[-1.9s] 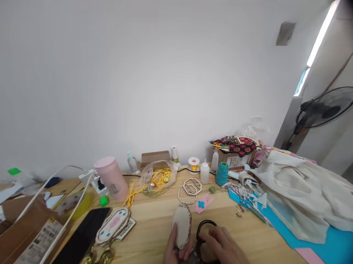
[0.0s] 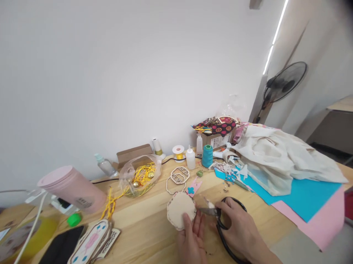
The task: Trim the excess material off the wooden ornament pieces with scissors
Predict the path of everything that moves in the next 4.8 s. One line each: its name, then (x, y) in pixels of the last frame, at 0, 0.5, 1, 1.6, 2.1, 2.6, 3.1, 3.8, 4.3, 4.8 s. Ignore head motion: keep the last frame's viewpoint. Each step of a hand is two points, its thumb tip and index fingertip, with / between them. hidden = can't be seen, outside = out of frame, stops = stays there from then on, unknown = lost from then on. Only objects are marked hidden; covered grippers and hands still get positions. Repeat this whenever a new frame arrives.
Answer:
round cream wooden ornament: (181, 210) (180, 210) (181, 211) (181, 213) (189, 208) (189, 210) (189, 210) (188, 211) (187, 215) (183, 225)
black-handled scissors: (220, 216) (219, 217) (218, 218) (218, 218) (224, 214) (224, 215) (224, 214) (224, 213) (223, 213) (223, 210)
left hand: (187, 215)/(185, 203) (187, 213)/(186, 204) (188, 215)/(187, 205) (188, 218)/(188, 208) (195, 212)/(196, 204) (196, 215)/(197, 210) (196, 215)/(197, 209) (196, 215)/(194, 208) (194, 217)/(195, 214) (192, 230)/(193, 226)
right hand: (217, 220)/(213, 210) (215, 222)/(213, 211) (216, 222)/(212, 211) (218, 216)/(215, 207) (221, 218)/(217, 210) (221, 218)/(219, 209) (221, 217)/(218, 209) (221, 216)/(218, 208) (222, 218)/(217, 209) (220, 211)/(217, 202)

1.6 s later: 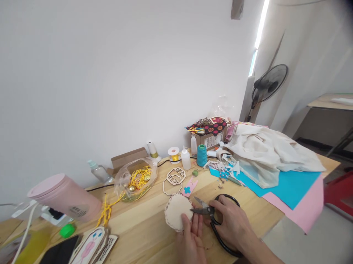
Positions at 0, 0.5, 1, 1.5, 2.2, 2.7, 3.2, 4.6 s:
round cream wooden ornament: (179, 213) (186, 207) (186, 209) (186, 209) (186, 211) (185, 214) (181, 225) (184, 208)
black-handled scissors: (215, 214) (220, 209) (219, 211) (220, 210) (219, 209) (219, 210) (218, 206) (221, 211)
left hand: (186, 217)/(186, 208) (192, 210)/(192, 203) (193, 214)/(193, 209) (193, 214)/(194, 208) (193, 214)/(191, 207) (192, 216)/(193, 213) (190, 228)/(191, 224) (191, 212)/(187, 205)

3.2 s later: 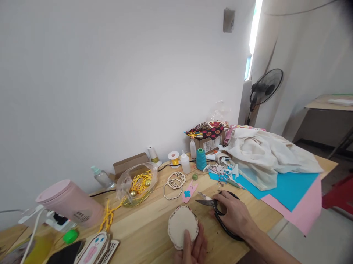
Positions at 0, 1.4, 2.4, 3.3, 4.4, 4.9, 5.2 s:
round cream wooden ornament: (183, 227) (185, 211) (185, 213) (185, 213) (197, 210) (191, 202) (211, 180)
black-handled scissors: (218, 208) (221, 213) (222, 212) (220, 212) (221, 208) (234, 204) (253, 203)
left hand: (191, 231)/(192, 227) (192, 215)/(188, 208) (191, 215)/(192, 215) (190, 215)/(191, 211) (210, 213)/(205, 211) (195, 205)/(197, 205) (217, 183)/(217, 182)
right hand: (215, 210)/(213, 202) (220, 216)/(215, 209) (220, 215)/(215, 208) (219, 215)/(215, 208) (218, 210)/(217, 204) (223, 202)/(225, 198) (242, 205)/(243, 198)

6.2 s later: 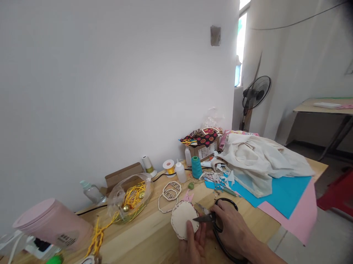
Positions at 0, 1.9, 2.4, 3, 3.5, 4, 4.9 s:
round cream wooden ornament: (185, 220) hidden (179, 234) (159, 235) (200, 204) (203, 216) (203, 227)
black-handled scissors: (216, 220) (215, 216) (221, 214) (245, 204) (243, 208) (230, 216) (229, 220)
right hand: (210, 229)/(212, 218) (210, 216)/(212, 211) (214, 217)/(212, 205) (231, 198)/(227, 196) (245, 211)/(234, 199) (229, 222)/(222, 209) (225, 220)/(221, 218)

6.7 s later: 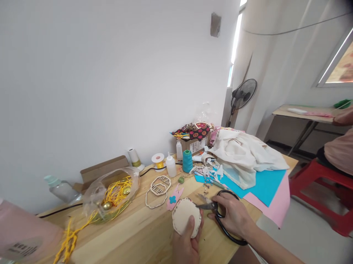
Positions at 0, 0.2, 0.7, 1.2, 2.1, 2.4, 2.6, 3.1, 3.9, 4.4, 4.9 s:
round cream wooden ornament: (186, 218) (187, 217) (187, 237) (185, 227) (187, 233) (188, 230) (187, 232) (187, 229) (185, 229) stops
black-handled scissors: (218, 210) (218, 209) (220, 204) (215, 217) (217, 216) (216, 217) (216, 215) (216, 217) (215, 216) (212, 218) (212, 209)
left hand: (194, 215)/(185, 205) (194, 215)/(184, 204) (194, 231)/(185, 217) (193, 225)/(183, 213) (194, 230)/(184, 216) (196, 227)/(184, 214) (195, 229)/(183, 215) (196, 227)/(181, 213) stops
right hand: (213, 214)/(211, 204) (213, 212)/(211, 202) (214, 204)/(214, 195) (212, 225)/(209, 213) (212, 226)/(209, 211) (212, 226)/(209, 212) (212, 227)/(209, 212) (212, 227)/(209, 213) (211, 225)/(208, 211) (210, 222)/(206, 215) (208, 213)/(207, 202)

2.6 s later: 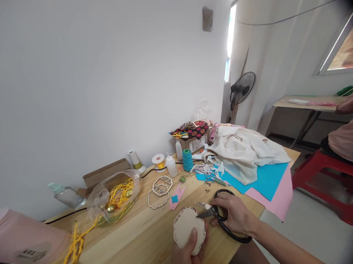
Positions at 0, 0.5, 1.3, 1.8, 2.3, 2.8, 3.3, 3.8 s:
black-handled scissors: (218, 213) (218, 214) (217, 214) (214, 215) (213, 206) (218, 213) (214, 213) (214, 212)
right hand: (214, 225)/(211, 210) (214, 224)/(211, 211) (213, 222)/(210, 209) (212, 220)/(208, 213) (209, 211)/(208, 200) (212, 219)/(209, 209) stops

